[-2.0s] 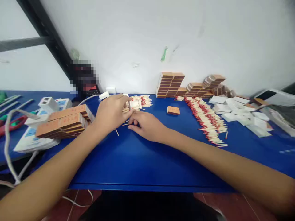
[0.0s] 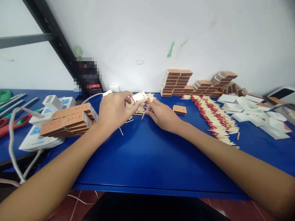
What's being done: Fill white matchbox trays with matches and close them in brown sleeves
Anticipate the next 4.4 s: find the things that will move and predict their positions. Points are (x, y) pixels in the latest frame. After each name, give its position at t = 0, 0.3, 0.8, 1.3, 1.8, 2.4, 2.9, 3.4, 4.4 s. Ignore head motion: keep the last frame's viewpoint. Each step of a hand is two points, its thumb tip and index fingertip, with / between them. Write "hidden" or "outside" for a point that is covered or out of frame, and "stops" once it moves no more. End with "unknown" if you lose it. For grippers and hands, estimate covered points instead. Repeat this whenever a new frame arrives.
white matchbox tray: (139, 97) (141, 98) (142, 102) (141, 106) (140, 100) (139, 100) (138, 100) (139, 102) (137, 96)
left hand: (139, 103)/(133, 99) (141, 104)/(135, 100) (141, 106)/(136, 101) (139, 112)/(134, 108) (139, 106)/(135, 102) (138, 105)/(134, 101) (136, 106)/(133, 102) (138, 107)/(133, 103) (136, 101)/(132, 97)
right hand: (146, 111)/(147, 113) (154, 110)/(154, 112) (149, 115)/(149, 116) (151, 110)/(153, 112) (151, 104)/(151, 107) (140, 117)/(142, 118) (138, 115)/(140, 116) (147, 112)/(149, 113) (135, 122)/(134, 122)

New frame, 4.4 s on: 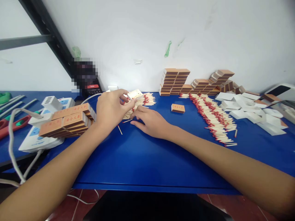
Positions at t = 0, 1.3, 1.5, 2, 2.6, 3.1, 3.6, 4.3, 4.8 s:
white matchbox tray: (135, 95) (139, 100) (139, 98) (140, 99) (140, 102) (151, 112) (150, 110) (138, 98) (139, 98)
red-tipped match: (120, 130) (120, 130) (120, 130) (130, 128) (140, 126) (157, 106) hidden hidden hidden
red-tipped match: (127, 121) (127, 121) (136, 123) (131, 126) (139, 125) (155, 106) hidden hidden hidden
left hand: (134, 100)/(131, 96) (139, 105)/(135, 102) (138, 104)/(134, 102) (139, 104)/(135, 102) (139, 107)/(136, 103) (148, 117)/(147, 110) (146, 114)/(145, 108) (136, 103)/(133, 101) (138, 103)/(134, 102)
right hand: (134, 121)/(133, 121) (148, 122)/(149, 122) (142, 122)/(143, 123) (135, 124)/(138, 128) (143, 123)/(146, 125) (160, 106)/(162, 107) (159, 106)/(159, 109) (141, 113)/(142, 114) (142, 112)/(142, 113)

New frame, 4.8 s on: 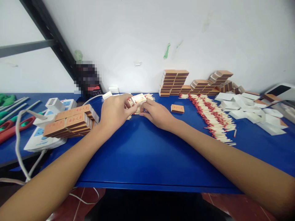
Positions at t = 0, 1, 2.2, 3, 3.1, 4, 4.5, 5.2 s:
white matchbox tray: (139, 99) (146, 108) (139, 100) (147, 109) (147, 110) (139, 99) (142, 106) (139, 99)
left hand: (138, 104)/(133, 103) (143, 112)/(142, 107) (136, 104)/(134, 101) (143, 113)/(142, 109) (143, 113)/(142, 108) (137, 103)/(135, 101) (138, 110)/(136, 105) (137, 101)/(135, 99)
right hand: (142, 113)/(142, 113) (151, 103)/(151, 105) (141, 115)/(143, 115) (150, 106)/(151, 108) (150, 107)/(151, 108) (140, 113)/(143, 114) (153, 106)/(153, 107) (146, 110)/(144, 111)

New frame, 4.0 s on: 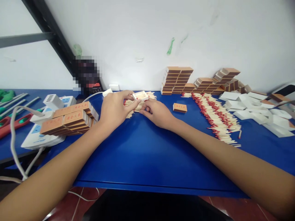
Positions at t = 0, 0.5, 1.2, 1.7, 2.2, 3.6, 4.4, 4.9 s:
white matchbox tray: (141, 96) (144, 103) (140, 96) (142, 95) (139, 99) (138, 96) stops
small bunch of matches: hidden hidden hidden (141, 110) (147, 112) hidden hidden hidden
small bunch of matches: hidden hidden hidden hidden hidden hidden (144, 110) (138, 111)
left hand: (138, 100)/(136, 98) (139, 107)/(137, 103) (138, 98)/(136, 95) (138, 100)/(137, 97) (137, 103)/(135, 99) (137, 99)/(134, 96) stops
right hand: (141, 111)/(144, 112) (155, 103)/(155, 104) (147, 107)/(146, 109) (144, 111)/(140, 112) (151, 109)/(152, 111) (142, 112)/(144, 114) (149, 110)/(150, 112) (140, 112)/(142, 113)

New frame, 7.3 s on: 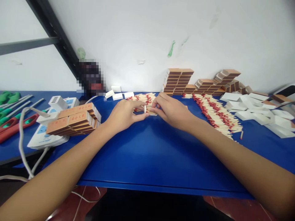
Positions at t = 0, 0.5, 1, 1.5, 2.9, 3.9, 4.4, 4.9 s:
white matchbox tray: (150, 110) (147, 104) (138, 98) (140, 100) (149, 108) (142, 99) stops
small bunch of matches: hidden hidden (140, 112) (145, 112) (151, 105) hidden hidden hidden
left hand: (148, 115)/(147, 111) (146, 108)/(144, 106) (137, 100)/(134, 100) (138, 104)/(135, 104) (147, 111)/(145, 108) (139, 104)/(138, 103) stops
right hand: (151, 109)/(153, 109) (153, 103)/(153, 106) (144, 112)/(143, 112) (151, 111)/(151, 114) (155, 102)/(156, 104) (146, 113)/(146, 115) (145, 114)/(147, 114) (147, 114)/(149, 116)

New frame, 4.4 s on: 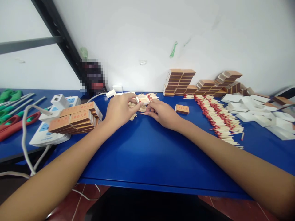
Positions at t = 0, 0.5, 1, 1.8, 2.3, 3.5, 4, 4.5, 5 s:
white matchbox tray: (143, 99) (143, 101) (151, 109) (151, 108) (142, 97) (144, 101) (144, 101) (143, 102) (147, 105)
small bunch of matches: (143, 113) (144, 114) (152, 106) hidden hidden hidden hidden hidden hidden
small bunch of matches: hidden hidden hidden hidden (148, 112) (145, 112) (144, 113) (146, 115) (153, 105)
left hand: (141, 104)/(139, 102) (141, 104)/(139, 102) (149, 113)/(147, 108) (150, 111)/(147, 108) (141, 99)/(138, 97) (141, 105)/(140, 101) (141, 104)/(139, 101) (141, 105)/(139, 102) (144, 108)/(142, 104)
right hand: (146, 113)/(148, 114) (148, 113)/(150, 115) (156, 106)/(157, 106) (156, 105)/(158, 108) (153, 113)/(153, 114) (149, 112)/(151, 113) (148, 112)/(151, 114) (151, 113)/(152, 114) (157, 106)/(158, 107)

